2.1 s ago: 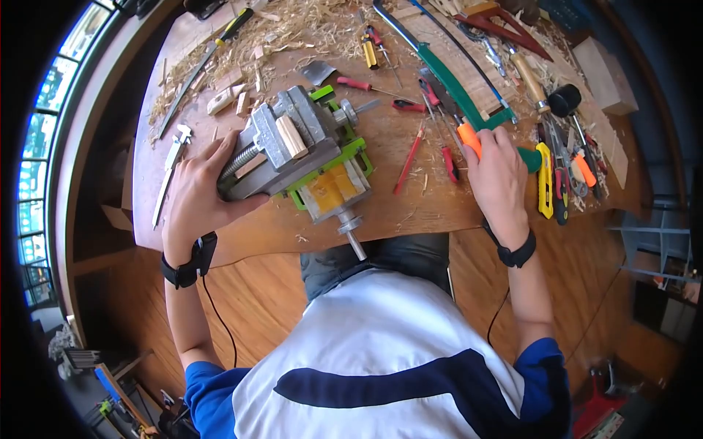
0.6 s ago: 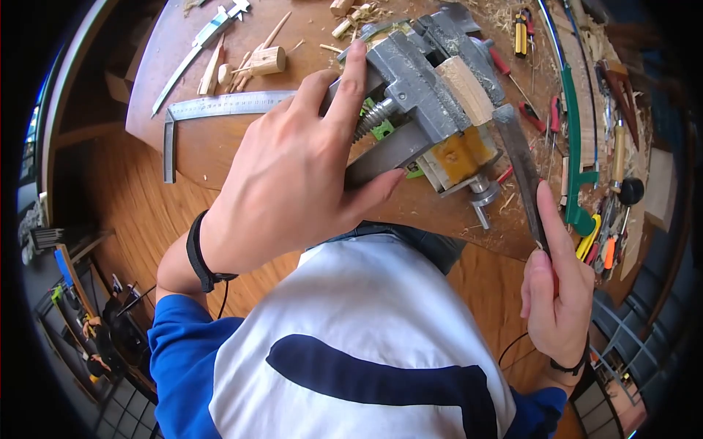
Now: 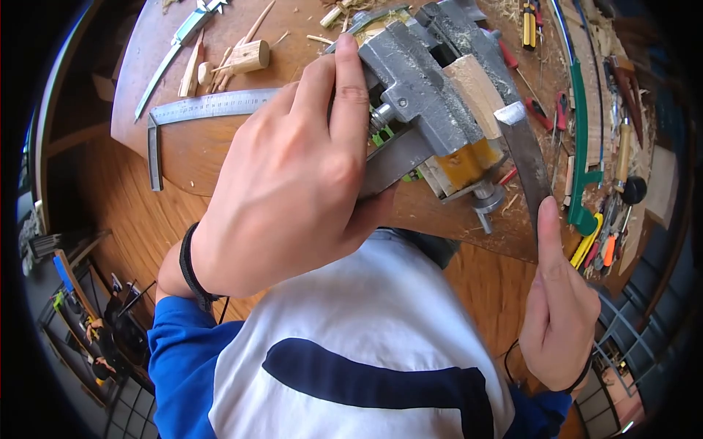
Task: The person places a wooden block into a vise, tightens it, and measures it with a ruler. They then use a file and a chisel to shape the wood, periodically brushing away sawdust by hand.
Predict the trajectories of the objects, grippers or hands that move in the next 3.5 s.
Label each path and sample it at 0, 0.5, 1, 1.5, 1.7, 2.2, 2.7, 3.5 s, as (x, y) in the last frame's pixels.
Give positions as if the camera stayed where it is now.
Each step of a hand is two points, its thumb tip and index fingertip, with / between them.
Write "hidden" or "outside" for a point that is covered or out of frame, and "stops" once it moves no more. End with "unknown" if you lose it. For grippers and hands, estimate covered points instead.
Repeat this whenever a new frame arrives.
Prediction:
orange-handled chisel: (537, 192) (541, 196) (540, 181) (544, 186) (539, 172) (535, 168) (538, 174) (536, 164)
left hand: (364, 176)/(362, 41) (359, 178)/(365, 40) (353, 180)/(366, 38) (357, 179)/(364, 41) (359, 177)/(362, 49) (424, 166)/(371, 74) (425, 157)/(383, 57) (399, 167)/(352, 87)
right hand: (557, 288)/(541, 209) (545, 298)/(540, 215) (553, 296)/(548, 206) (555, 288)/(546, 204) (557, 275)/(545, 193) (556, 272)/(540, 195) (559, 274)/(541, 197) (553, 265)/(539, 189)

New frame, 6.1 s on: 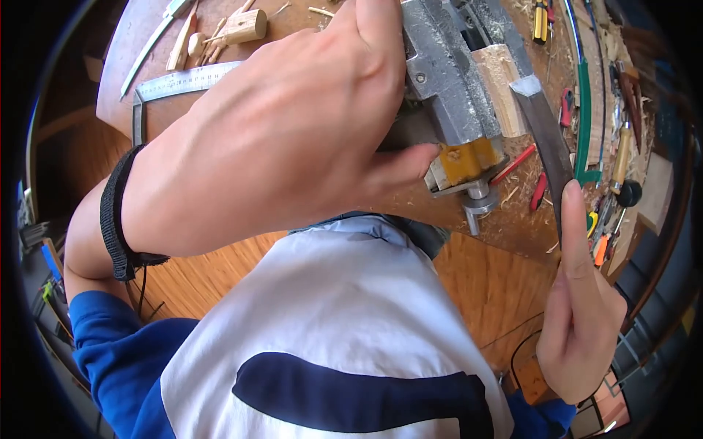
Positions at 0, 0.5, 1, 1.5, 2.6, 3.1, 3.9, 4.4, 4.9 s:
orange-handled chisel: (555, 159) (552, 142) (541, 101) (555, 176) (552, 156) (549, 167) (553, 165) (550, 134) (553, 139)
right hand: (578, 283)/(573, 191) (579, 273)/(576, 171) (581, 250)/(560, 147) (568, 295)/(570, 204) (565, 281)/(554, 194) (557, 285)/(552, 202) (565, 281)/(557, 195) (573, 270)/(570, 177) (576, 286)/(571, 183)

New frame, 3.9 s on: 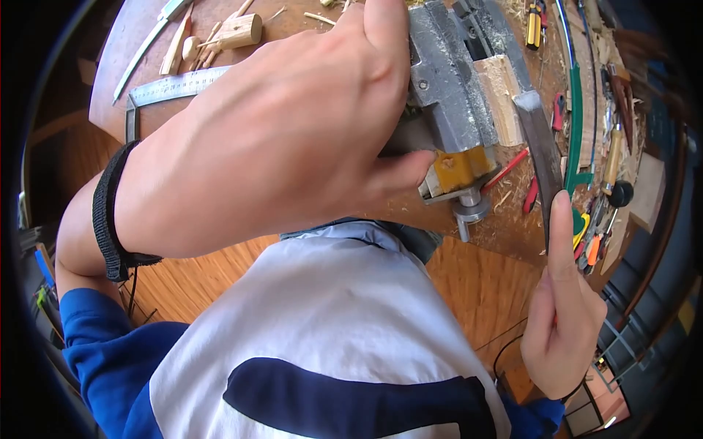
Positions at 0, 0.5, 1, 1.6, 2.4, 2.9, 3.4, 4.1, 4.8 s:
orange-handled chisel: (547, 170) (545, 141) (547, 146) (543, 161) (537, 147) (566, 198) (554, 179) (553, 192) (549, 183)
left hand: (445, 152)/(368, 58) (442, 162)/(387, 56) (443, 168)/(406, 56) (446, 174)/(427, 59) (439, 147)/(453, 37) (427, 175)/(502, 72) unknown
right hand: (560, 282)/(551, 200) (568, 272)/(565, 182) (571, 287)/(565, 188) (564, 290)/(552, 199) (549, 253)/(542, 175) (558, 258)/(566, 204) (552, 229)/(557, 183) (548, 259)/(553, 206) (566, 285)/(557, 219)

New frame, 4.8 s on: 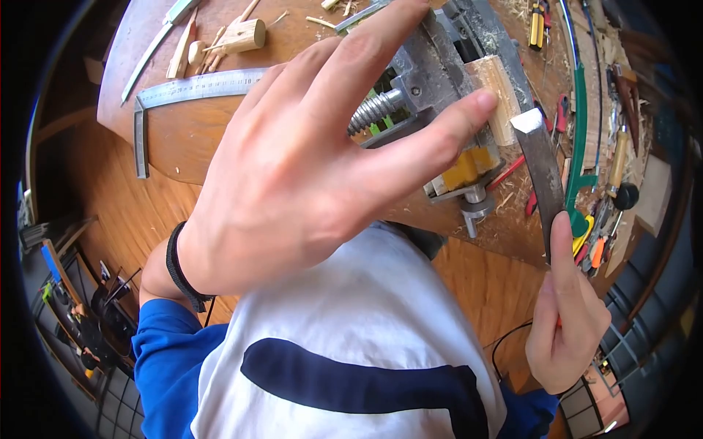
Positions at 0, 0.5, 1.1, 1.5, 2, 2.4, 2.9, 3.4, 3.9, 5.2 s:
orange-handled chisel: (547, 187) (551, 179) (555, 185) (560, 187) (559, 174) (558, 175) (585, 202) (543, 186) (645, 131) (533, 219)
metal cross-slide vise with wooden block: hidden hidden hidden hidden hidden hidden hidden (410, 182) (390, 168) (499, 118)
right hand: (562, 289)/(554, 224) (564, 299)/(556, 217) (563, 300)/(554, 212) (563, 298)/(553, 213) (567, 280)/(559, 199) (564, 282)/(551, 206) (563, 240)/(596, 172) (423, 211)/(569, 111) unknown

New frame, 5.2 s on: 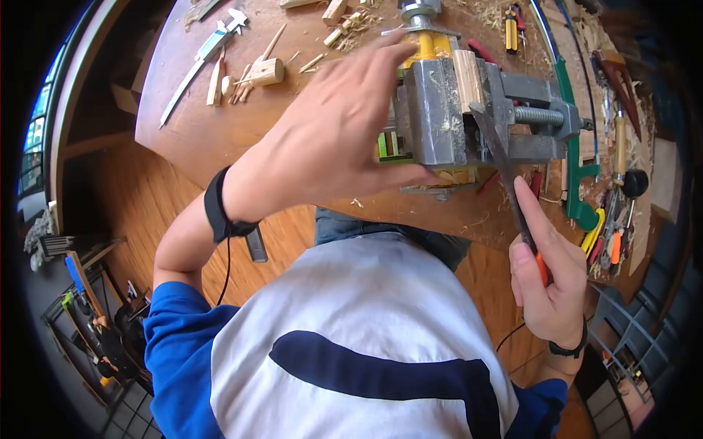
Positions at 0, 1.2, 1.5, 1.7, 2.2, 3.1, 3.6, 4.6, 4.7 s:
orange-handled chisel: (512, 193) (561, 151) (560, 154) (556, 155) (569, 197) (519, 200) (518, 189) (527, 194) (535, 210)
metal cross-slide vise with wooden block: (467, 112) (451, 113) (456, 112) (457, 111) (458, 111) (471, 127) (476, 130) stops
steel try square ruler: (256, 246) (290, 199) (221, 187) (188, 144) (225, 114) stops
left hand: (422, 165)/(424, 50) (243, 219)/(246, 195) (193, 238)/(187, 220) (184, 197)/(174, 187) (291, 127)/(248, 66) (450, 211)/(430, 104) (459, 211)/(431, 99) stops
right hand: (520, 250)/(512, 189) (521, 154)/(560, 92) (539, 146)/(560, 93) (548, 153)/(560, 99) (565, 210)/(575, 157) (540, 254)/(527, 197) (552, 267)/(531, 199) (551, 276)/(530, 207) (561, 287)/(539, 220)

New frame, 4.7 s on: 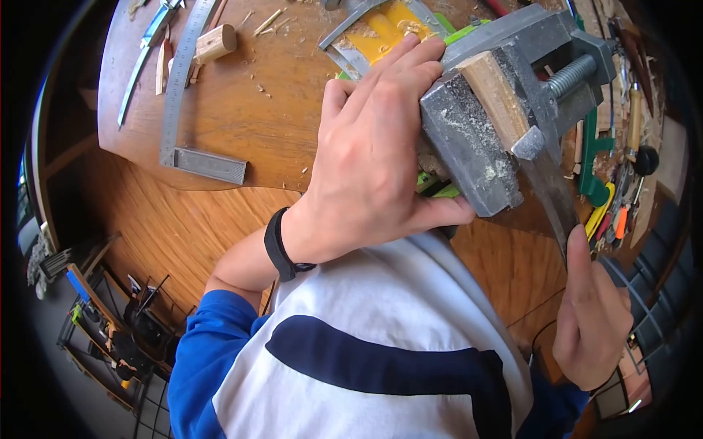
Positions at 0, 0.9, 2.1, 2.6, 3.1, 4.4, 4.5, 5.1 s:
orange-handled chisel: (558, 206) (557, 185) (555, 169) (556, 181) (555, 178) (558, 200) (565, 197) (547, 180)
left hand: (463, 193)/(425, 54) (476, 182)/(428, 46) (459, 181)/(429, 55) (457, 176)/(430, 55) (458, 178)/(434, 56) (454, 178)/(433, 58) (454, 180)/(440, 65) (445, 179)/(434, 56)
right hand: (576, 296)/(566, 226) (584, 282)/(573, 204) (587, 295)/(567, 207) (579, 297)/(567, 214) (576, 292)/(570, 214) (572, 260)/(576, 192) (577, 249)/(585, 185) (572, 265)/(563, 200)

